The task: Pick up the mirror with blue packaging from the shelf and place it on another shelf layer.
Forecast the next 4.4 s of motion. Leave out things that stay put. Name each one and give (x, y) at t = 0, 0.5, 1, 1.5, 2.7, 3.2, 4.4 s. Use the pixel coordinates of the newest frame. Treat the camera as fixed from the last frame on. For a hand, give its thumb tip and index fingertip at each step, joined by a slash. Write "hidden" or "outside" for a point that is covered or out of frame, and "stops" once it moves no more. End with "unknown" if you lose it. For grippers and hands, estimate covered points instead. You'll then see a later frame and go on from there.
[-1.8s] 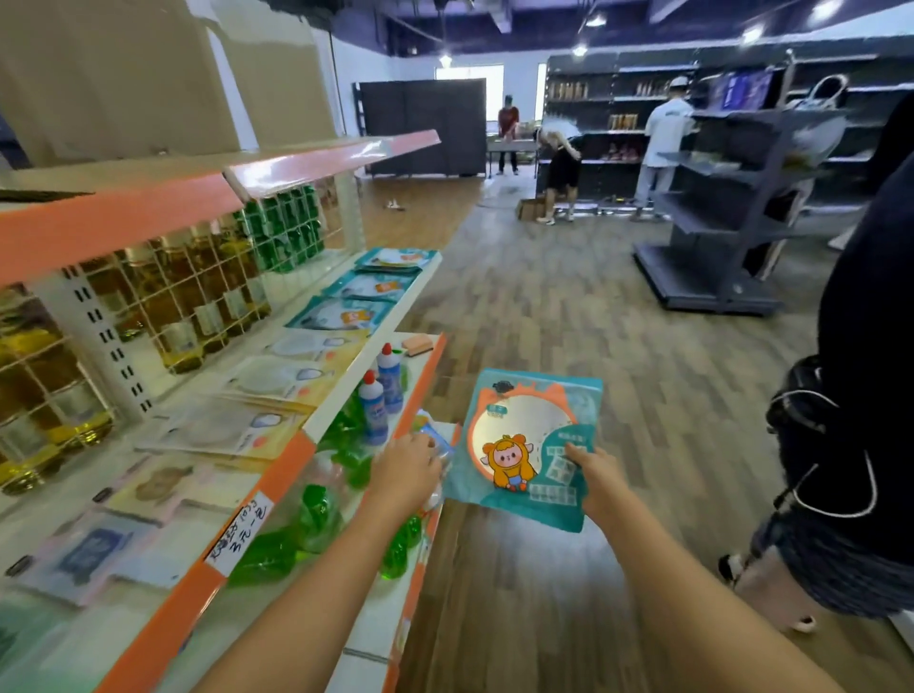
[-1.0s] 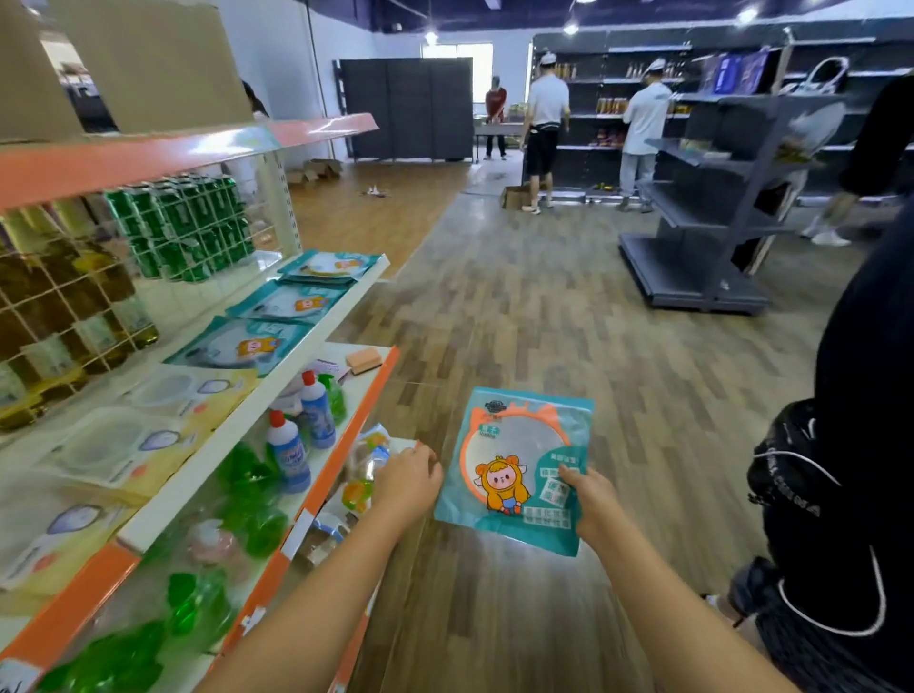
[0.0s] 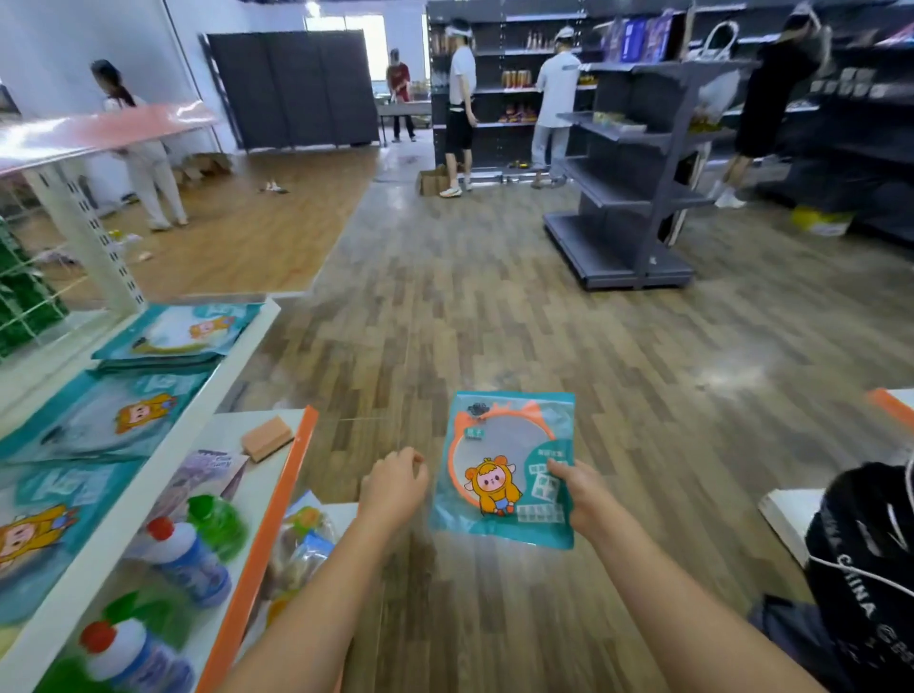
orange-rimmed mirror in teal packaging: (506, 467) (487, 405) (459, 392) (419, 343) (279, 341) (199, 395) (93, 471)
left hand: (419, 459)/(417, 458) (423, 408)/(420, 410) (406, 368)/(405, 371) (370, 319)/(367, 322) (274, 306)/(264, 307) (203, 354)/(191, 360) (75, 435)/(62, 447)
right hand: (543, 468)/(540, 467) (523, 388)/(522, 388) (487, 365)/(485, 364) (439, 316)/(437, 318) (324, 263)/(318, 271) (252, 287)/(248, 298) (146, 338)/(143, 349)

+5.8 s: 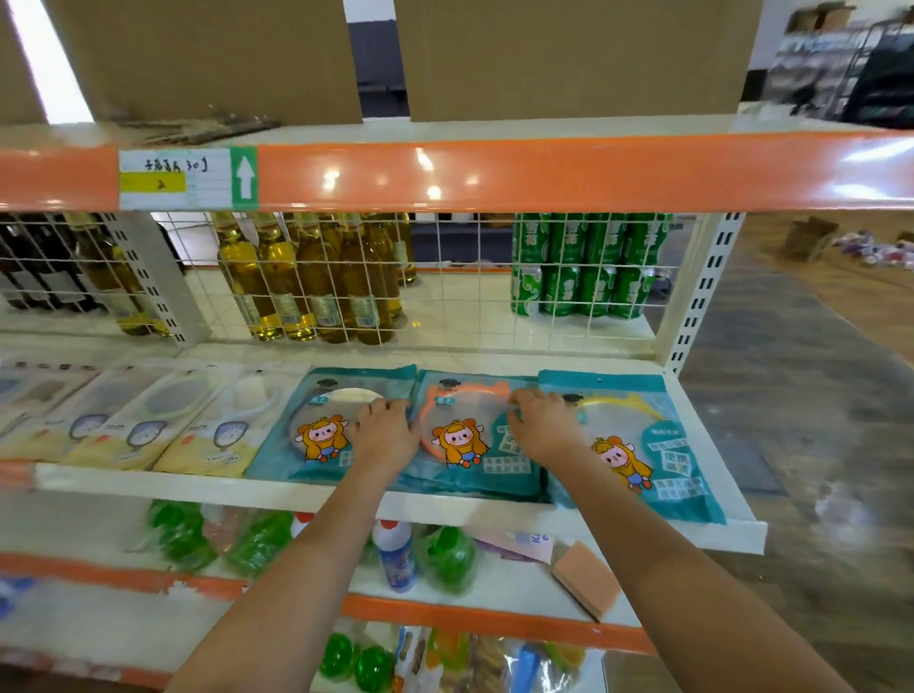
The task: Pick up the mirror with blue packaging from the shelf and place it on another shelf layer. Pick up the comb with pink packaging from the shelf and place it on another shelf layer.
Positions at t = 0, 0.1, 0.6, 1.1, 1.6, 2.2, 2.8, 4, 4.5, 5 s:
left hand: (419, 411)/(404, 400) (410, 414)/(396, 397) (289, 474)/(275, 459) outside outside outside outside outside outside outside
right hand: (511, 404)/(513, 395) (489, 409)/(490, 395) (337, 455)/(341, 436) (81, 525)/(86, 507) outside outside outside outside outside outside

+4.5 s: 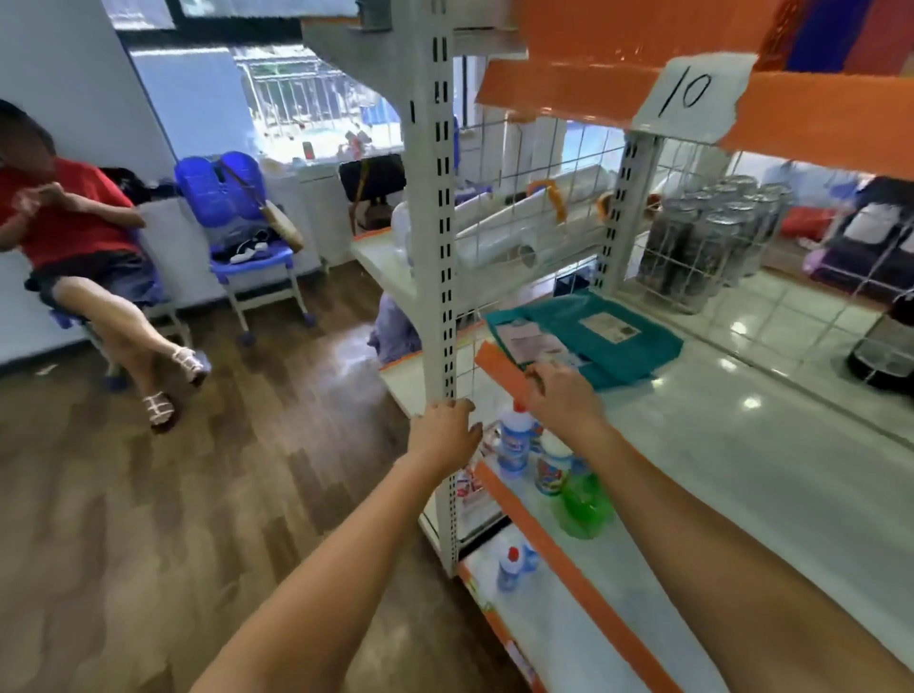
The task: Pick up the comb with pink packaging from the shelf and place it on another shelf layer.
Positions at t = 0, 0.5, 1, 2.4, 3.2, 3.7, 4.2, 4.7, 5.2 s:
cream comb in pink packaging: (527, 344) (527, 344) (526, 348) (639, 398) (673, 649) outside (566, 664) (561, 642) (577, 641)
left hand: (478, 420)/(469, 401) (509, 377)/(501, 372) (502, 376)/(494, 372) (588, 406)/(585, 400) (588, 614)/(597, 600) (582, 658)/(595, 650) (553, 627)/(564, 634) (550, 594)/(561, 619) (558, 632)/(570, 662)
right hand: (533, 376)/(531, 377) (550, 358)/(564, 357) (537, 359)/(545, 359) (620, 442)/(620, 433) outside outside outside outside outside

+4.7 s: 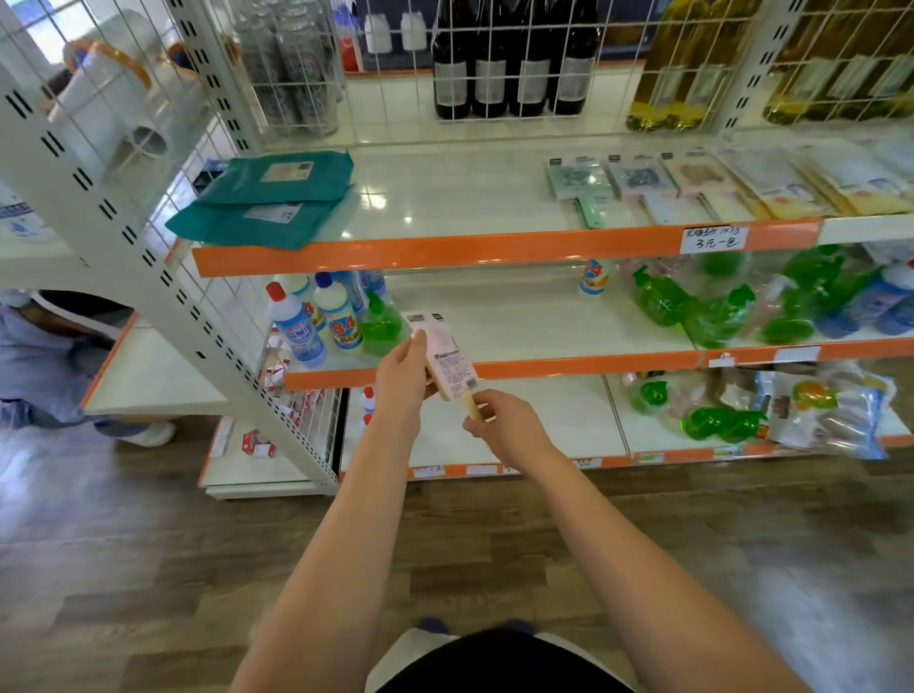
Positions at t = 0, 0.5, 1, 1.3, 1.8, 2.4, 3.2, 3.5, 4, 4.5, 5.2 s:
cream comb in pink packaging: (444, 361) (451, 344) (501, 349) (550, 380) (640, 357) (687, 273) (643, 168) (638, 170) (628, 179) (631, 184) (641, 176)
left hand: (419, 336)/(435, 340) (439, 352)/(456, 358) (475, 341)/(481, 338) (527, 365)/(533, 362) (617, 339)/(623, 338) (675, 259)/(672, 259) (632, 156)/(635, 154) (624, 152)/(632, 157) (617, 156)/(606, 162) (619, 170)/(609, 178) (629, 144)/(613, 144)
right hand: (464, 416)/(470, 395) (455, 417)/(441, 412) (544, 401)/(535, 400) (608, 431)/(606, 422) (701, 407)/(704, 385) (769, 292)/(763, 285) (713, 170)/(706, 170) (703, 155)/(692, 160) (678, 170)/(672, 183) (677, 161)/(672, 175) (679, 143)/(669, 152)

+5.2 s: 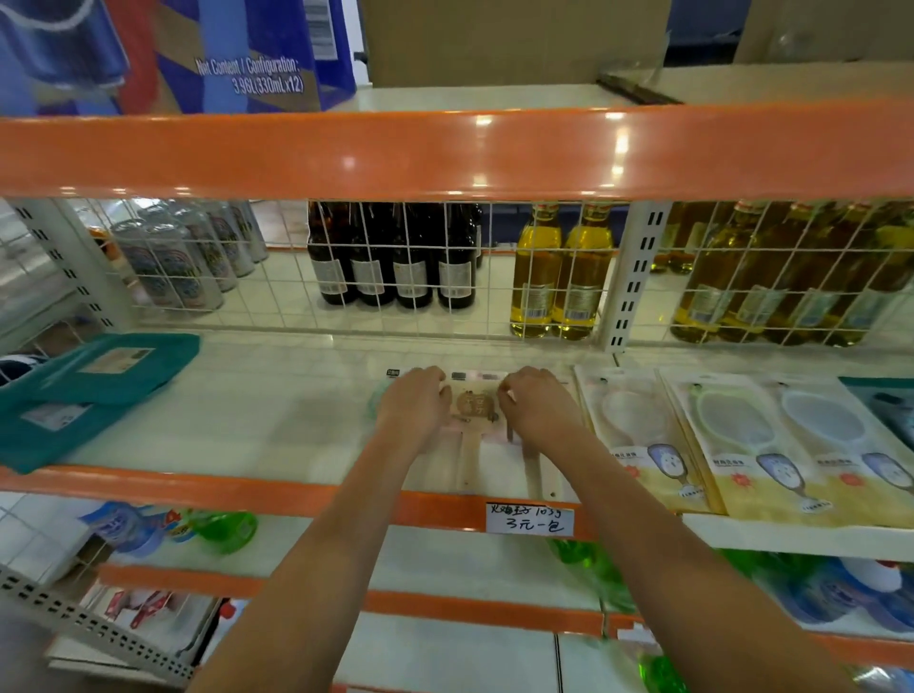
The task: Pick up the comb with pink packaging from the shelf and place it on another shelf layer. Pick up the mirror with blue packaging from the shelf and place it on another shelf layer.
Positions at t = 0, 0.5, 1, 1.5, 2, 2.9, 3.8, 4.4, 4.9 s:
yellow-rimmed mirror in teal packaging: (110, 367) (110, 367) (110, 367) (110, 367) (110, 367) (125, 371) (121, 385) (137, 374) (189, 373)
left hand: (444, 379)/(439, 371) (333, 452)/(315, 427) (136, 514)/(118, 500) (43, 521)/(30, 502) (32, 447)/(16, 443) (60, 410)/(62, 401) (34, 413)/(41, 414) (31, 423)/(40, 417) (88, 395)/(104, 389)
right hand: (502, 385)/(505, 387) (384, 433)/(382, 409) (201, 491)/(206, 461) (88, 487)/(103, 461) (80, 410)/(93, 391) (138, 350)/(158, 343) (128, 335)/(149, 343) (162, 338)/(158, 347) (222, 352)/(220, 362)

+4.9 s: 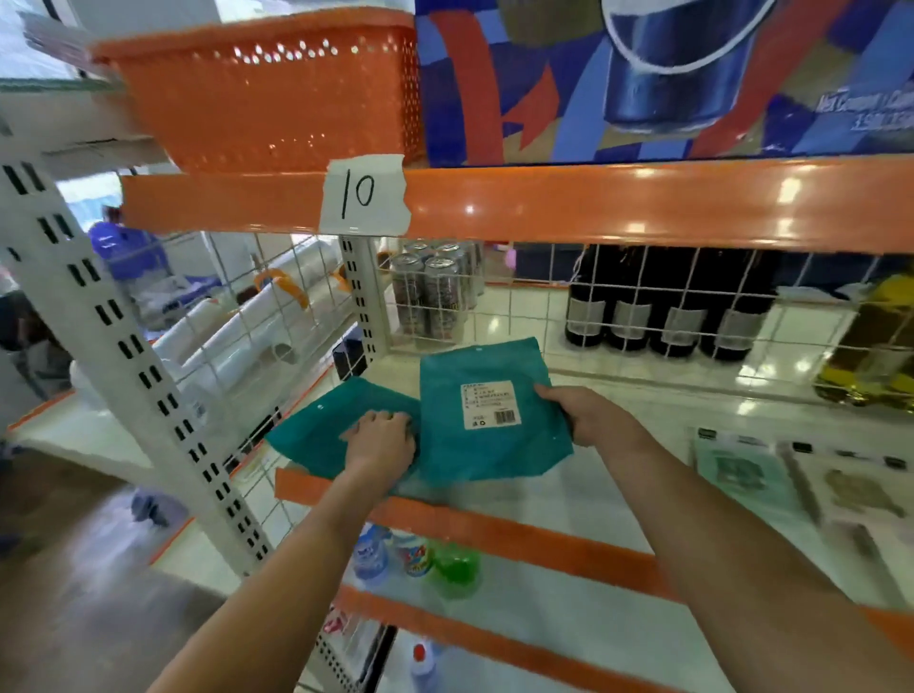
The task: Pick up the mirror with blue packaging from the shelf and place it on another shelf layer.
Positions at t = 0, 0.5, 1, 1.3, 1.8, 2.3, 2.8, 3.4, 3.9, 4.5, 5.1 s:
yellow-rimmed mirror in teal packaging: (490, 410) (614, 463) outside outside outside hidden hidden hidden hidden hidden hidden
left hand: (405, 424)/(405, 417) (522, 448)/(522, 435) (793, 514)/(786, 494) outside outside outside unknown
right hand: (528, 392)/(520, 401) (673, 455)/(662, 462) outside outside unknown

